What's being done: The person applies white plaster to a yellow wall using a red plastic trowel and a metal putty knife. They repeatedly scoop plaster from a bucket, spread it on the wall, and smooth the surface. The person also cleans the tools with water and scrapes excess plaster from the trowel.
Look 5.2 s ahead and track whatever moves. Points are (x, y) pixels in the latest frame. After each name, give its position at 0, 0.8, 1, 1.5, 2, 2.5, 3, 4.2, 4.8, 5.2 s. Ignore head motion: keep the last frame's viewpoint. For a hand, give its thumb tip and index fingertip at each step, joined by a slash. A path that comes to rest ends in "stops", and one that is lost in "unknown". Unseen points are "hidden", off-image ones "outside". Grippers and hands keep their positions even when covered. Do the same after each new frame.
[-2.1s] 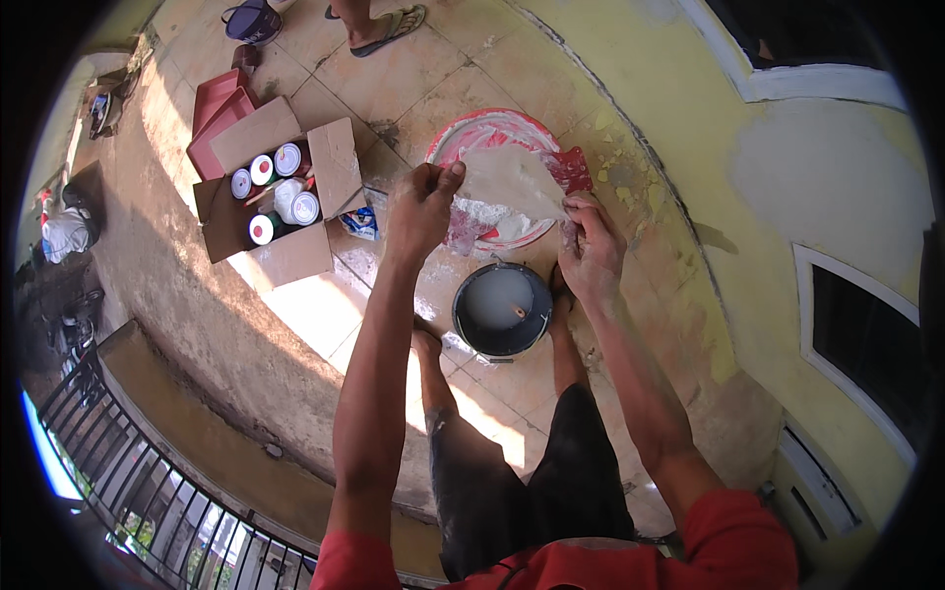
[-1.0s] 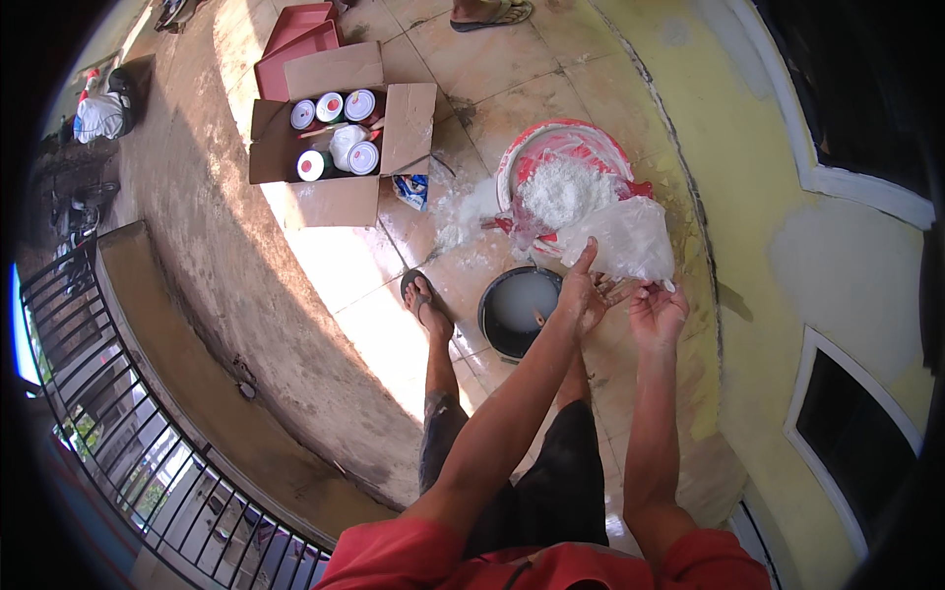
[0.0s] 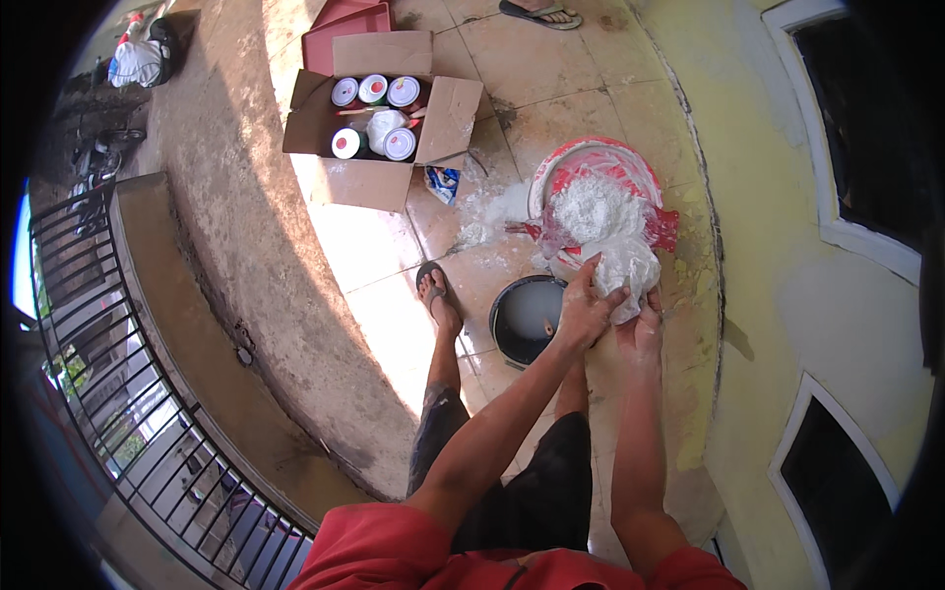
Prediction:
clear plastic powder bag: (626, 271) (231, 385) (237, 350) (237, 350) hidden hidden hidden hidden hidden hidden
left hand: (620, 290)/(604, 260) (218, 430)/(231, 438) (232, 429)/(249, 440) (430, 280)/(430, 281) (523, 298)/(527, 276) (553, 278)/(552, 268) (554, 296)/(556, 289) (560, 272)/(567, 279) (572, 284)/(588, 298) (625, 213)/(649, 226)
right hand: (638, 294)/(641, 270) (468, 329)/(472, 317) (445, 369)/(445, 366) (528, 379)/(525, 378) (548, 333)/(543, 329) (550, 305)/(551, 300) (570, 296)/(566, 291) (571, 306)/(573, 298) (588, 325)/(587, 316) (657, 249)/(651, 233)

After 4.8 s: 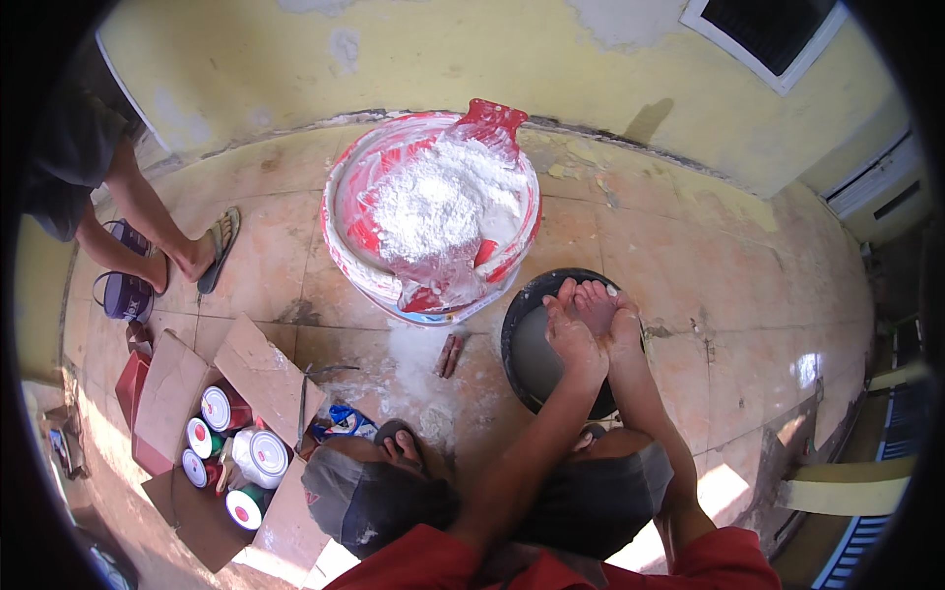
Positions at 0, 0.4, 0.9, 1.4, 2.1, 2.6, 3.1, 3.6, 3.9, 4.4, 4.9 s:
red plastic scraper: (489, 128) (489, 128) (489, 128) (489, 128) (489, 128) (489, 128) (489, 128) (489, 128) (478, 130) (469, 120) (522, 151)
red plastic scraper: (440, 280) (440, 280) (440, 280) (440, 280) (440, 280) (440, 280) (440, 280) (427, 277) (407, 251) (333, 194) (329, 203)
left hand: (542, 298)/(569, 279) (433, 155)/(464, 128) (512, 200)/(507, 178) (525, 327)/(534, 328) (560, 293)/(574, 283) (445, 134)/(443, 135) (429, 141)/(410, 130) (427, 311)/(441, 281) (399, 258)/(410, 245) (311, 186)/(308, 185) (309, 183)/(302, 189)
right hand: (608, 290)/(595, 289) (500, 118)/(477, 130) (584, 159)/(565, 172) (563, 318)/(550, 320) (605, 288)/(589, 291) (477, 124)/(462, 137) (476, 135)/(468, 130) (522, 109)/(536, 100) (500, 112)/(520, 101) (491, 130)/(493, 102) (529, 135)/(541, 142)

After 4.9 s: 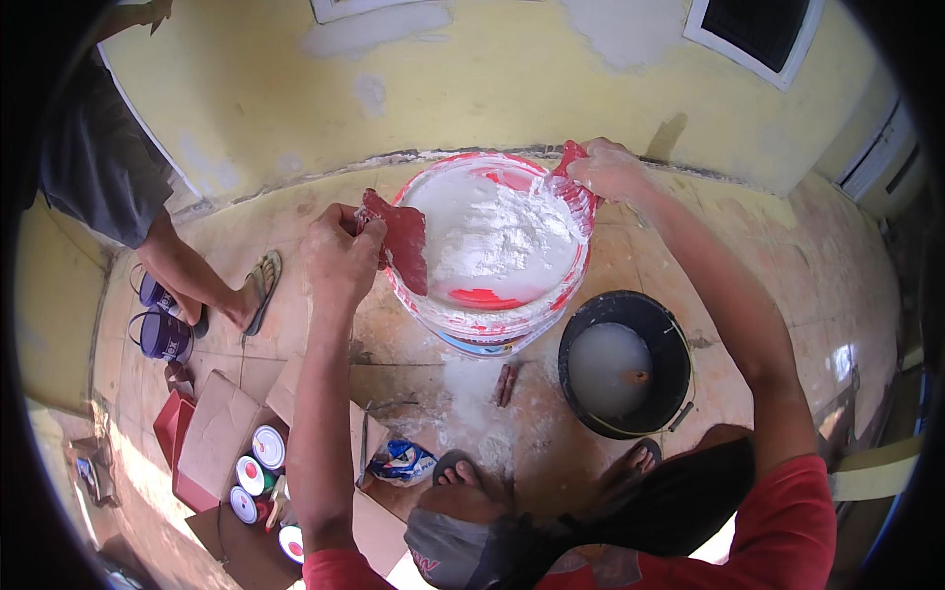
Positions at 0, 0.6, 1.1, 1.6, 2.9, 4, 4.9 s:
red plastic scraper: (573, 184) (499, 187) (488, 154) (432, 209) (459, 213) (549, 197) (552, 203)
red plastic scraper: (397, 240) (383, 267) (383, 282) (368, 296) (364, 276) (387, 271) (393, 274)
left hand: (378, 221)/(368, 227) (346, 263)/(345, 268) (345, 280)/(345, 283) (332, 295)/(334, 297) (329, 267)/(329, 272) (350, 261)/(347, 265) (359, 263)/(358, 266)
right hand: (576, 168)/(586, 174) (507, 184)/(502, 161) (493, 150)/(481, 136) (467, 203)/(434, 200) (497, 214)/(478, 202) (567, 179)/(576, 170) (627, 322)/(628, 338)

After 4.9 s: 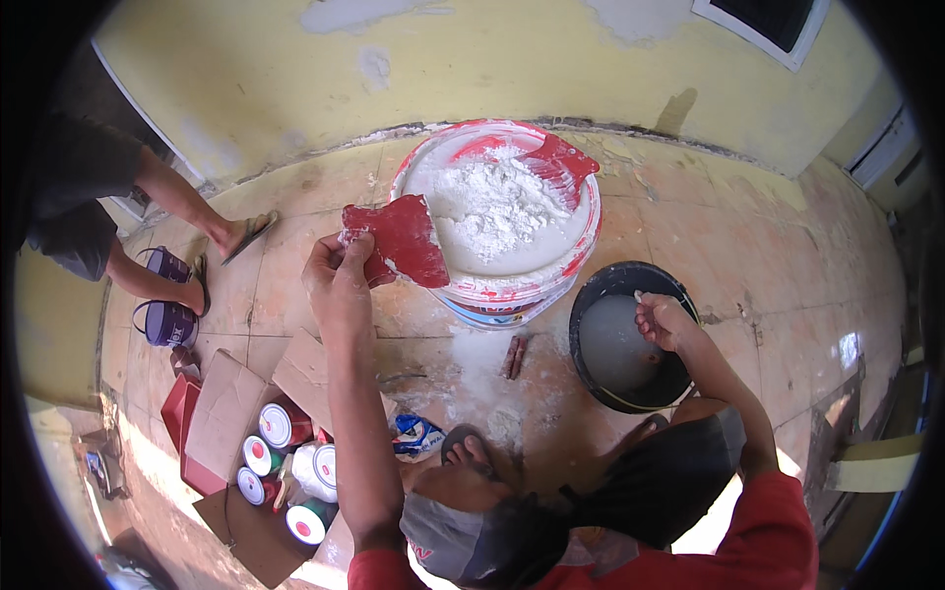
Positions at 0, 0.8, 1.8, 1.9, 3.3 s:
red plastic scraper: (561, 167) (561, 167) (534, 112) (524, 111) (554, 197)
left hand: (363, 229)/(362, 234) (362, 236)/(363, 239) (361, 247)/(361, 250) (359, 248)/(359, 250) (364, 242)/(366, 243)
right hand: (639, 294)/(640, 311) (577, 148)/(595, 137) (528, 101)/(526, 83) (519, 101)/(515, 82) (551, 184)/(558, 173)

